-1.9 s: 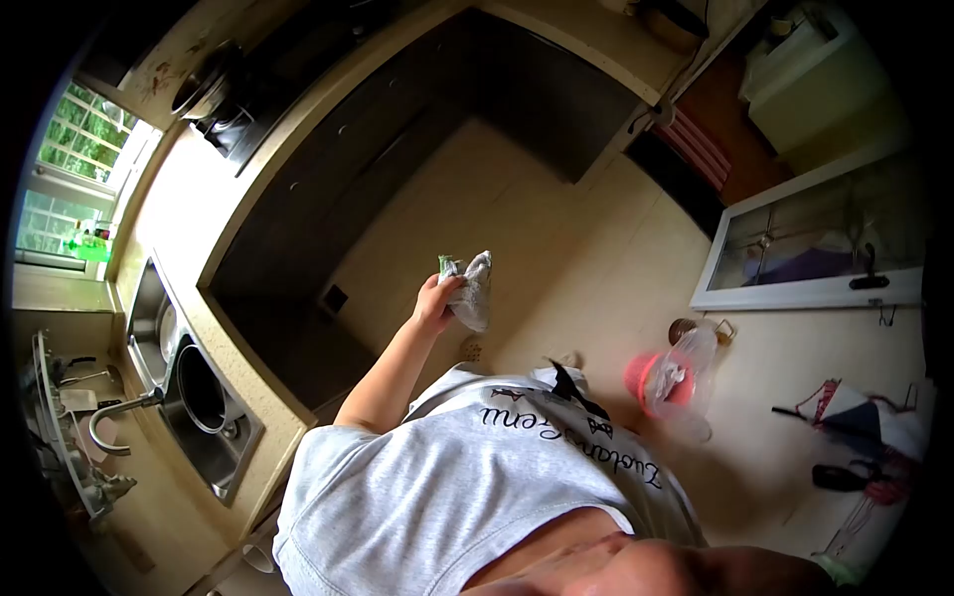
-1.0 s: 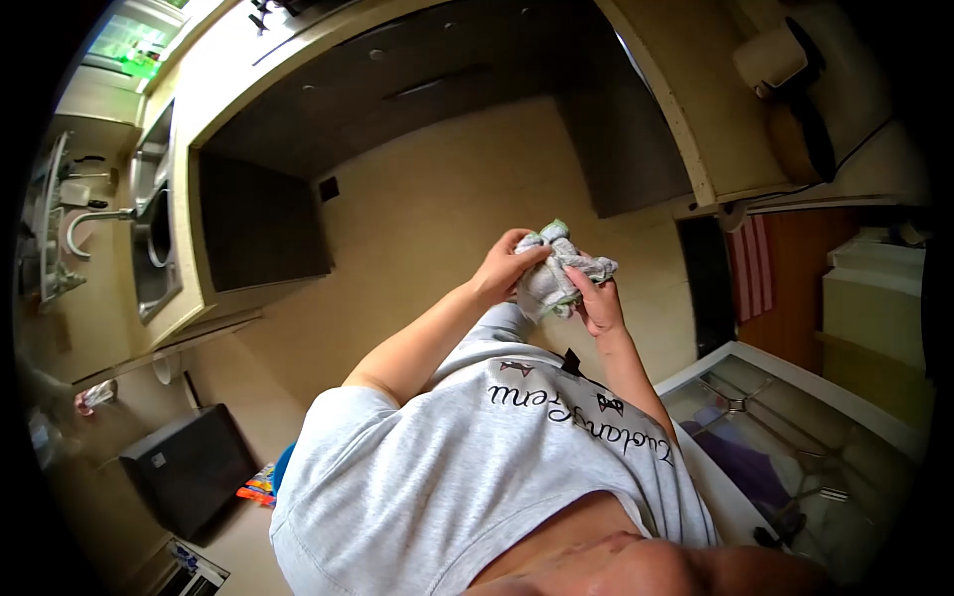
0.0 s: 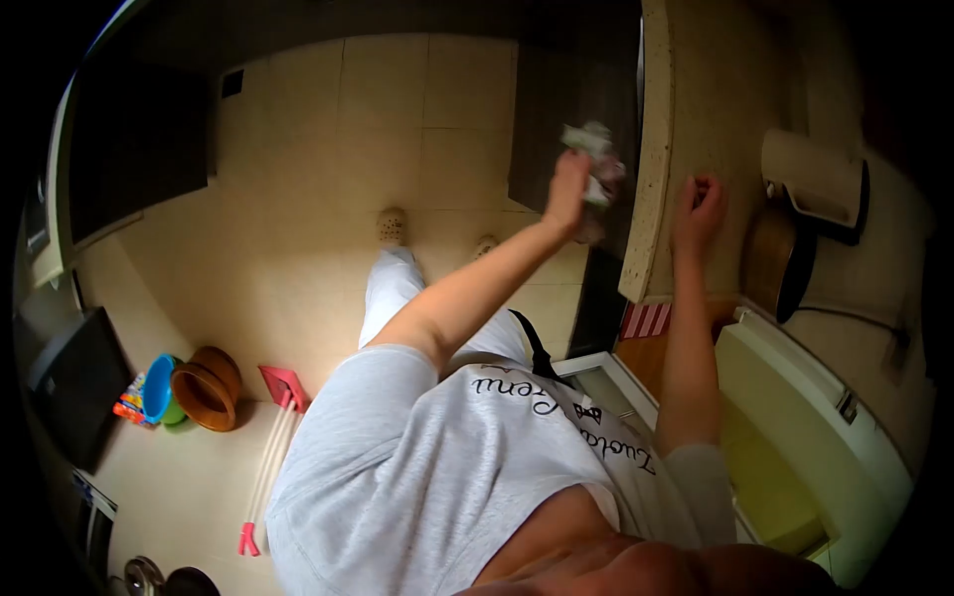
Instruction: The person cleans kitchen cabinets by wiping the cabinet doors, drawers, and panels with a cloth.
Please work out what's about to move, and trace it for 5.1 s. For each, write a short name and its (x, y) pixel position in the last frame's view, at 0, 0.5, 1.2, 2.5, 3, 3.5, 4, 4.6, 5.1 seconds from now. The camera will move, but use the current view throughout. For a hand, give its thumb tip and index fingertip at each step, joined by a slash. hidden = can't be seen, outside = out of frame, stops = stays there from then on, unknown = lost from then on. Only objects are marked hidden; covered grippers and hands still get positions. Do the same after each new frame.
white cloth with green trim: (593, 167) (617, 195) (607, 109) (611, 209) (523, 166) (535, 187) (507, 172) (514, 147) (610, 143)
left hand: (576, 155)/(586, 157) (621, 207)/(605, 176) (618, 124)/(609, 113) (616, 229)/(619, 203) (531, 173)/(527, 167) (543, 200)/(545, 182) (512, 170)/(511, 172) (526, 147)/(524, 144) (609, 158)/(610, 140)
right hand: (689, 177)/(696, 178) (688, 181)/(693, 184) (688, 184)/(692, 185) (670, 261)/(674, 241) (675, 320)/(696, 285) (687, 320)/(706, 299) (692, 322)/(713, 337) (751, 392)/(751, 428) (713, 354)/(724, 363)

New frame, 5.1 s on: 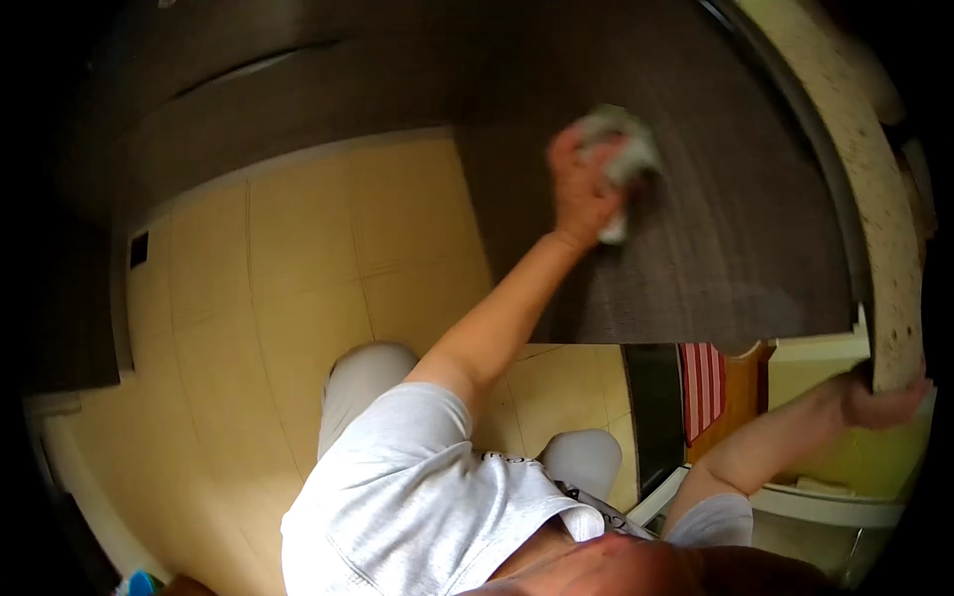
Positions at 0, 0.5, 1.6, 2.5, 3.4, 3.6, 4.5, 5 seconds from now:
white cloth with green trim: (619, 156) (703, 295) (638, 297) (588, 199) (754, 223) (737, 169) (596, 76) (683, 108)
left hand: (627, 184)/(618, 150) (723, 353)/(718, 288) (668, 325)/(653, 271) (624, 236)/(597, 198) (758, 253)/(785, 224) (753, 204)/(767, 177) (624, 92)/(610, 72) (699, 128)/(693, 90)
right hand: (902, 349)/(917, 346) (926, 362)/(916, 316) unknown

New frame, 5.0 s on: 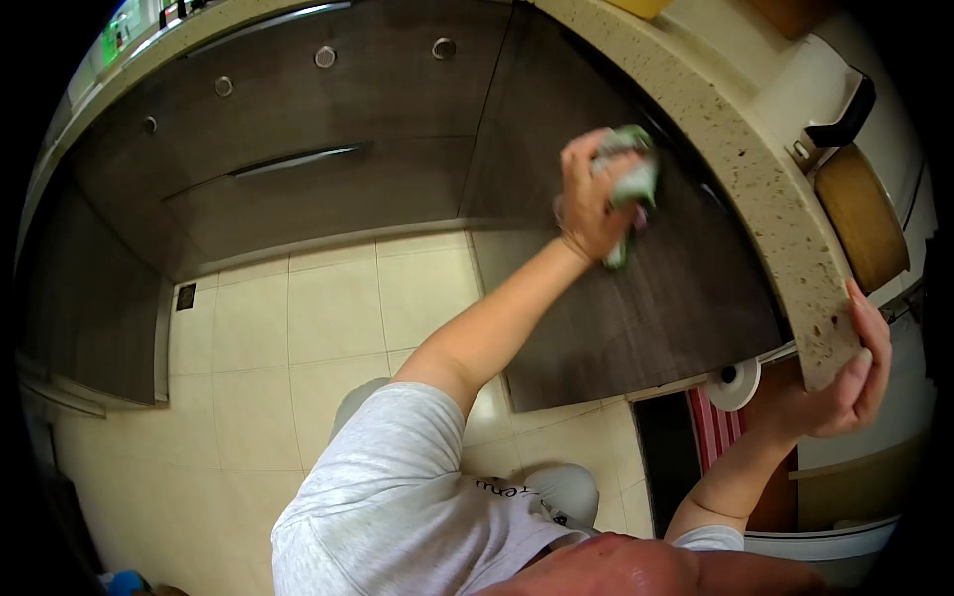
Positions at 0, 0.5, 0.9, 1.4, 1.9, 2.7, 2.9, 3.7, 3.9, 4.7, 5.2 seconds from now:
white cloth with green trim: (623, 176) (605, 304) (512, 239) (530, 222) (517, 299) (514, 313) (500, 309) (505, 345) (510, 360) (638, 168) (720, 289)
left hand: (640, 191)/(632, 156) (624, 333)/(627, 303) (525, 239)/(509, 231) (541, 229)/(524, 215) (531, 303)/(522, 293) (524, 312)/(521, 309) (510, 306)/(503, 302) (517, 347)/(508, 344) (524, 352)/(519, 359) (660, 207)/(655, 173) (728, 313)/(747, 284)
right hand: (850, 354)/(852, 297) (870, 368)/(873, 300) (874, 375)/(884, 308) (857, 365)/(883, 302) (898, 399)/(917, 337) (841, 353)/(867, 294) (878, 367)/(891, 303) (876, 360)/(890, 294) (871, 381)/(882, 293) (865, 387)/(859, 312) (858, 369)/(862, 346)

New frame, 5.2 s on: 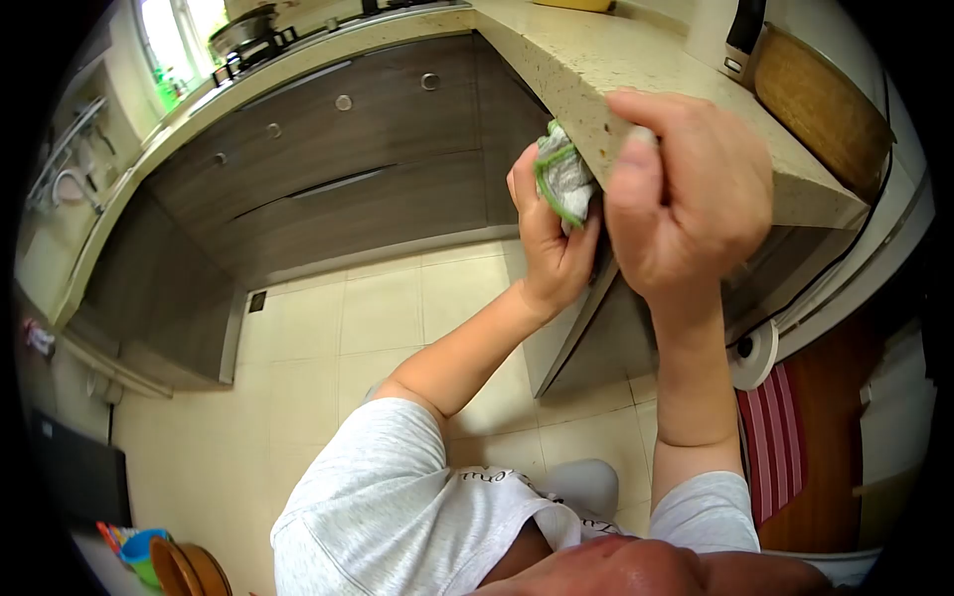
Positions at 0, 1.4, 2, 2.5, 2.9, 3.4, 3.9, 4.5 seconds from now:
white cloth with green trim: (565, 176) (511, 77) (484, 50) (494, 178) (538, 154) (492, 89) (529, 124) (546, 172)
left hand: (598, 202)/(592, 163) (522, 91)/(518, 72) (495, 54)/(483, 41) (500, 178)/(502, 179) (540, 181)/(541, 158) (498, 95)/(506, 98) (534, 142)/(536, 125) (553, 194)/(549, 179)
right hand: (644, 135)/(629, 109) (807, 190)/(824, 169) (799, 203)/(821, 169) (762, 135)/(787, 112) (712, 110)/(733, 90) (831, 241)/(843, 205) (838, 239)/(867, 227) (850, 235)/(879, 226)

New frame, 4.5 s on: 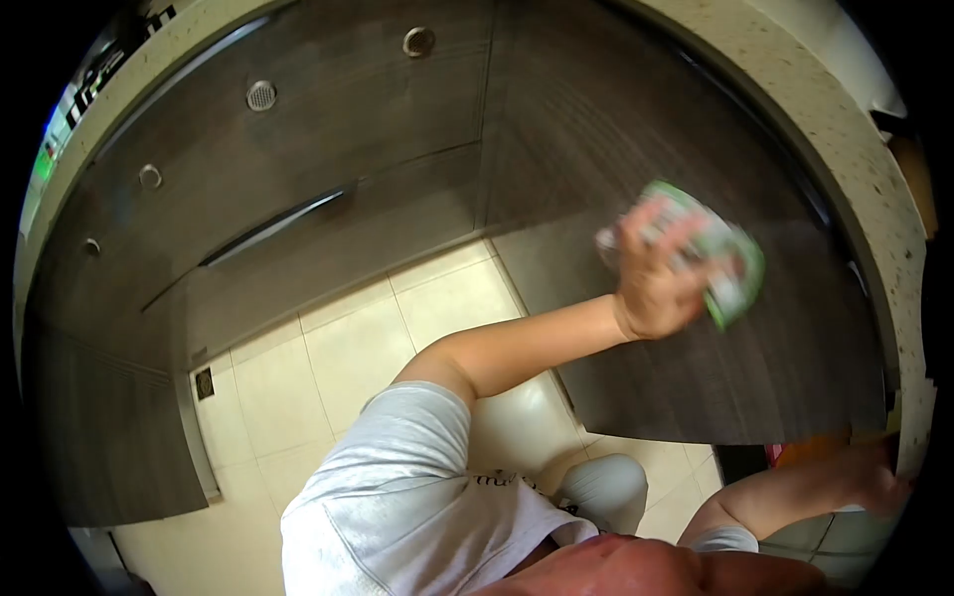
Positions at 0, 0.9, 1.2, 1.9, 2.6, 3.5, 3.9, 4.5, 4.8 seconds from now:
white cloth with green trim: (698, 250) (624, 225) (525, 184) (496, 166) (489, 189) (521, 294) (619, 350) (571, 348) (558, 324)
left hand: (706, 285)/(714, 272) (640, 255)/(653, 233) (541, 197)/(535, 185) (511, 174)/(504, 162) (500, 194)/(494, 186) (533, 294)/(527, 292) (631, 373)/(628, 362) (597, 354)/(578, 345) (573, 331)/(561, 319)

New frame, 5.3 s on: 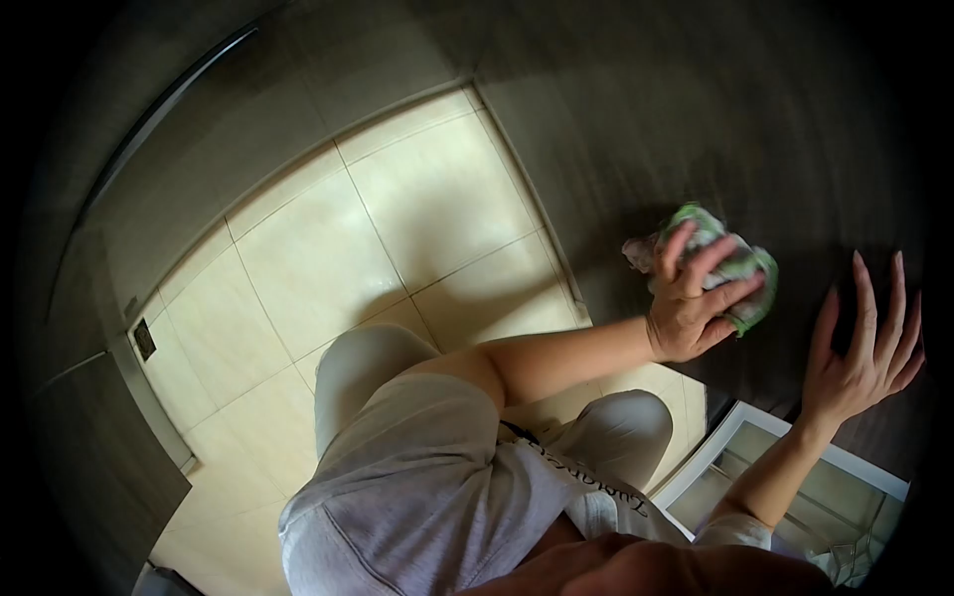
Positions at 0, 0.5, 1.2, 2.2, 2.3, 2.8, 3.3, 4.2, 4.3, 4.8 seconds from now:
white cloth with green trim: (711, 265) (540, 142) (523, 142) (623, 28) (540, 10) hidden hidden hidden hidden outside
left hand: (734, 316)/(745, 274) (564, 148)/(554, 146) (541, 141)/(526, 138) (630, 43)/(624, 8) outside unknown
right hand: (850, 284)/(863, 250) (846, 284)/(860, 251) (849, 287)/(863, 251) (853, 352)/(864, 352) (855, 361)/(865, 361) (851, 357)/(860, 354) (840, 358)/(852, 355) (835, 364)/(845, 359) (838, 362)/(848, 359) (832, 339)/(842, 344)

